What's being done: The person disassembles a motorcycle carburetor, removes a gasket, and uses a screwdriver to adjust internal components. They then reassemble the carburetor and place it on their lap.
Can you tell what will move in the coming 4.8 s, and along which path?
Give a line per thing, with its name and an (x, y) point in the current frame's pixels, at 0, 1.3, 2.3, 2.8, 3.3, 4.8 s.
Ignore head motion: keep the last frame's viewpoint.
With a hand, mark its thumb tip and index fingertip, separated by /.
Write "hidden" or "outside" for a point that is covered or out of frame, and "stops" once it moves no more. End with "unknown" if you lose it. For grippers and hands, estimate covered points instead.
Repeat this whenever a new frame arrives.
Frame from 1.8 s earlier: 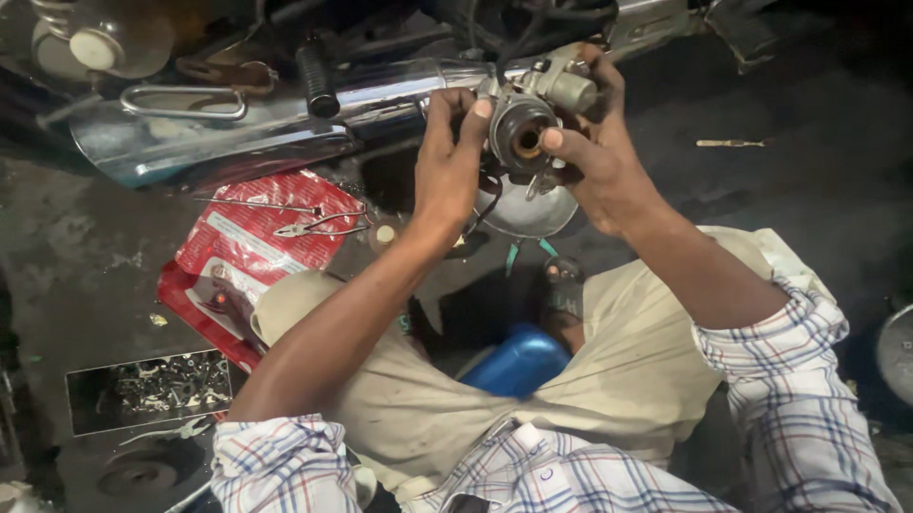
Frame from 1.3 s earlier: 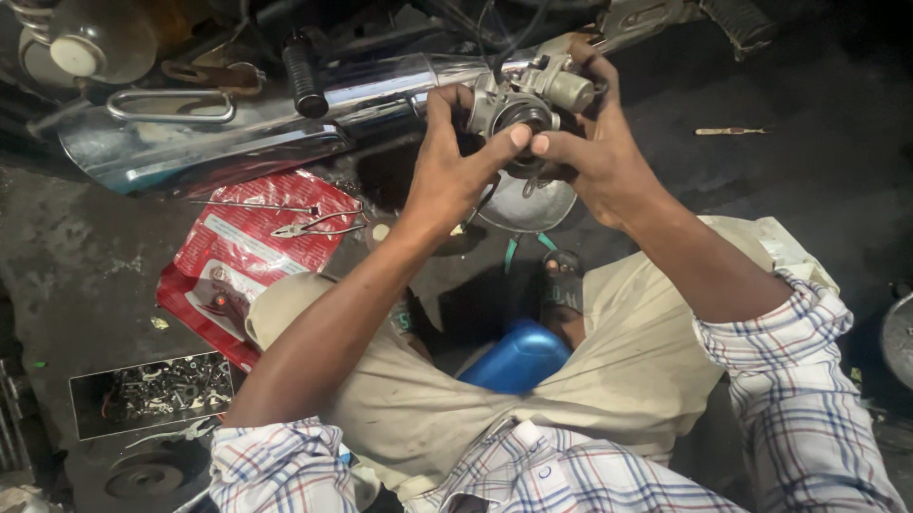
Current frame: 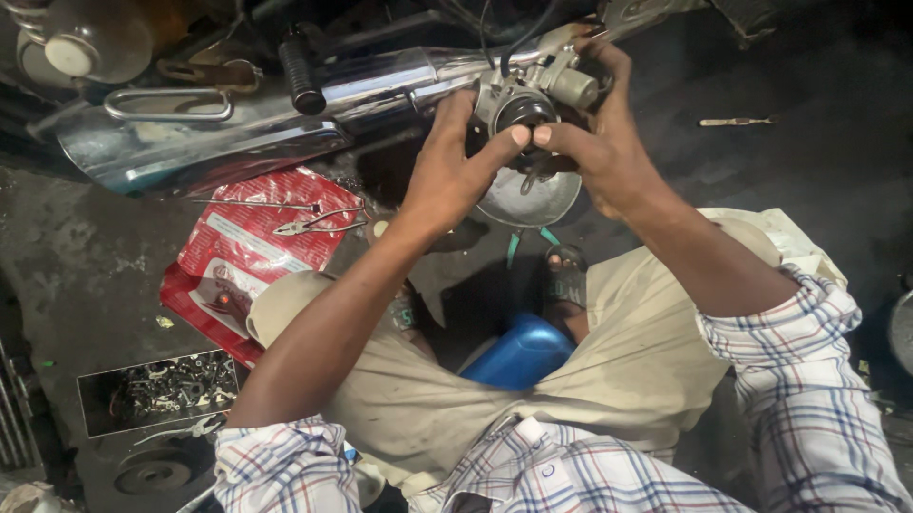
metal carburetor body with hoses: (531, 94) (548, 105) (540, 120) (529, 117) (518, 135) (461, 127)
black diaphragm slide with needle: (526, 125) (627, 86) (610, 97) (600, 127) (564, 157) (648, 128)
left hand: (522, 135)/(494, 99) (572, 180)/(502, 68) (539, 193)/(495, 89) (535, 194)/(494, 76) (498, 218)/(492, 91) (445, 226)/(393, 98)
right hand: (543, 134)/(583, 44) (672, 83)/outside (607, 123)/(630, 105) (610, 141)/(620, 111) (588, 180)/(594, 180) (678, 147)/(665, 98)

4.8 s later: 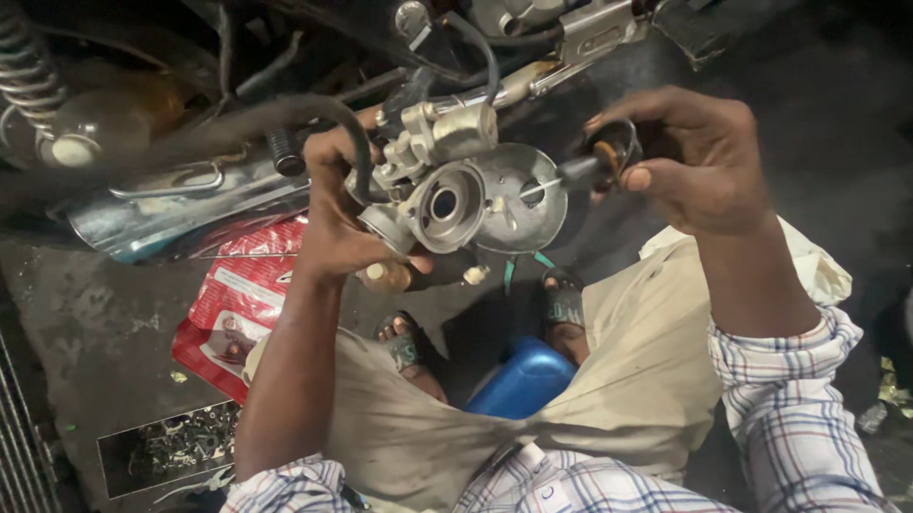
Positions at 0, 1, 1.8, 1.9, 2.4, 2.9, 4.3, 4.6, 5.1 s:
metal carburetor body with hoses: (431, 174) (440, 273) (456, 255) (454, 237) (434, 227) (427, 223) (426, 241) (428, 243) (430, 234)
black diaphragm slide with needle: (602, 160) (599, 173) (643, 257) (648, 275) (520, 297) (464, 275) (502, 310) (496, 312) (476, 297)
left hand: (426, 266)/(365, 154) (410, 318)/(400, 216) (399, 329)/(425, 187) (394, 311)/(432, 166) (368, 258)/(440, 145) (387, 256)/(449, 148) (369, 280)/(428, 160) (374, 281)/(430, 160) (399, 283)/(441, 155)
right hand: (631, 175)/(614, 131) (627, 182)/(608, 151) (664, 245)/(654, 211) (671, 263)/(652, 237) (554, 288)/(540, 252) (489, 269)/(472, 239) (522, 327)/(508, 289) (522, 326)/(504, 292) (503, 304)/(478, 276)

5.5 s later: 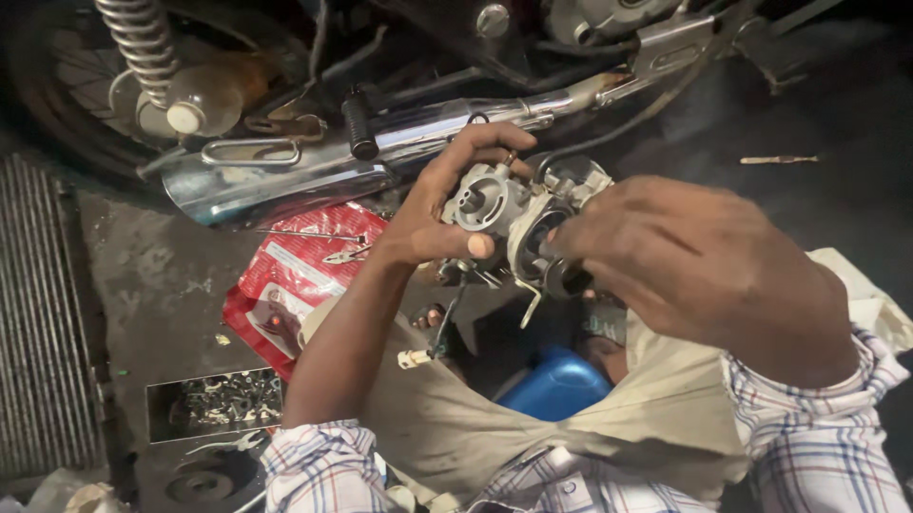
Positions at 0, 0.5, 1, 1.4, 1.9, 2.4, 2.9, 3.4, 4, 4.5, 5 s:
metal carburetor body with hoses: (508, 214) (498, 176) (529, 183) (534, 185) (539, 187) (525, 185) (543, 189) (520, 172) (520, 189) (487, 160) (500, 224)
black diaphragm slide with needle: (559, 256) (557, 209) (606, 176) (608, 187) (613, 188) (591, 206) (604, 196) (596, 176) (600, 201) (690, 171) (691, 210)
left hand: (486, 251)/(519, 139) (504, 233)/(452, 111) (531, 231)/(484, 133) (544, 242)/(490, 141) (542, 248)/(495, 144) (527, 240)/(482, 131) (538, 259)/(500, 157) (523, 235)/(476, 130) (522, 250)/(480, 144) (503, 238)/(438, 121) (462, 291)/(467, 153)
right hand: (587, 273)/(566, 237) (587, 226)/(558, 177) (606, 204)/(615, 155) (605, 206)/(619, 158) (614, 177)/(617, 174) (588, 217)/(594, 163) (601, 214)/(604, 197) (600, 231)/(617, 137) (597, 229)/(618, 168) (642, 200)/(663, 150) (679, 237)/(711, 157)

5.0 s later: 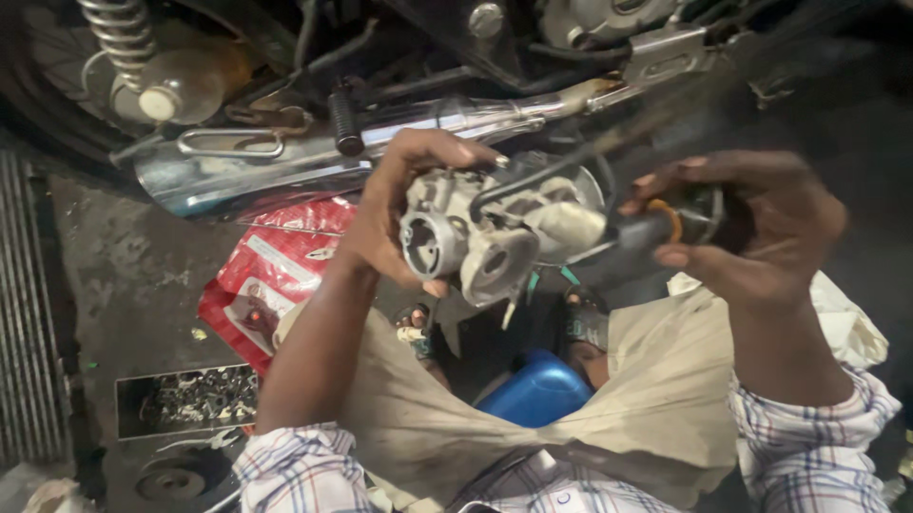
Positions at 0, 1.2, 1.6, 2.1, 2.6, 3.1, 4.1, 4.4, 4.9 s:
metal carburetor body with hoses: (485, 228) (463, 244) (492, 198) (518, 208) (516, 221) (501, 205) (514, 212) (514, 212) (508, 198)
black diaphragm slide with needle: (676, 221) (715, 133) (739, 248) (653, 307) (632, 325) (612, 342) (690, 285) (622, 299) (590, 265)
left hand: (444, 294)/(454, 153) (402, 293)/(441, 150) (425, 239)/(467, 122) (469, 244)/(501, 139) (497, 271)/(505, 157) (473, 246)/(486, 131) (466, 232)/(507, 146) (477, 247)/(500, 143) (494, 251)/(487, 149)
right hand: (664, 248)/(698, 169) (699, 160)/(745, 109) (692, 262)/(811, 177) (647, 324)/(620, 240) (596, 297)/(555, 262) (607, 359)/(558, 240) (685, 278)/(620, 242) (577, 328)/(554, 255) (560, 304)/(532, 225)

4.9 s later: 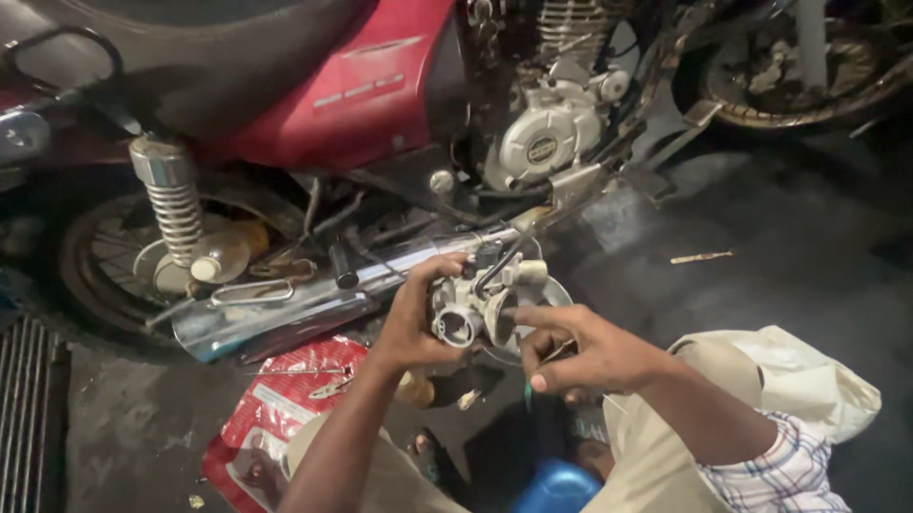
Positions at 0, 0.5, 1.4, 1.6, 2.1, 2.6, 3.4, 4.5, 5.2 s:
metal carburetor body with hoses: (479, 302) (476, 316) (494, 314) (497, 352) outside outside outside outside outside
black diaphragm slide with needle: (559, 346) (551, 379) (646, 363) (673, 352) (647, 362) (675, 364) (699, 400) outside outside
left hand: (477, 349)/(456, 267) (479, 353)/(459, 269) (498, 364)/(470, 270) (457, 373)/(473, 311) outside outside outside outside outside
right hand: (540, 385)/(505, 323) (538, 416)/(484, 337) (667, 390)/(584, 356) (665, 319)/(622, 288) (662, 362)/(643, 341) (706, 382)/(686, 370) (716, 423)/(699, 390) outside outside

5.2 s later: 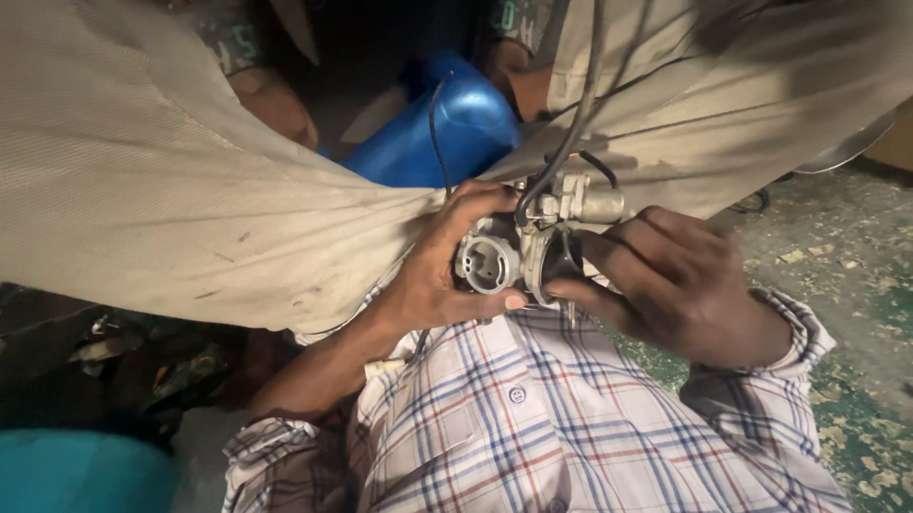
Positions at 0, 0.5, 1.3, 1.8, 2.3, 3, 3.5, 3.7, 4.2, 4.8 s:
metal carburetor body with hoses: (519, 248) (520, 255) (531, 252) (516, 268) (473, 221) (498, 222) (498, 222) (498, 222) (498, 222) (541, 173)
black diaphragm slide with needle: (568, 262) (570, 269) (590, 243) (521, 306) (463, 256) (482, 256) (488, 258) (484, 256) (495, 263) hidden
left hand: (517, 304)/(509, 201) (535, 320)/(519, 208) (536, 303)/(514, 197) (481, 326)/(474, 171) (467, 301)/(427, 177) (480, 287)/(464, 263) (477, 270)/(467, 236) (464, 287)/(462, 261) (473, 267)/(471, 246) (530, 226)/(524, 190)
right hand: (568, 299)/(599, 258) (596, 288)/(598, 288) (597, 310)/(587, 281) (595, 315)/(599, 254) (513, 289)/(527, 204) (532, 281)/(527, 258) (522, 250)/(540, 245) (525, 247)/(536, 244) (517, 293)/(518, 284) (538, 196)/(536, 194)

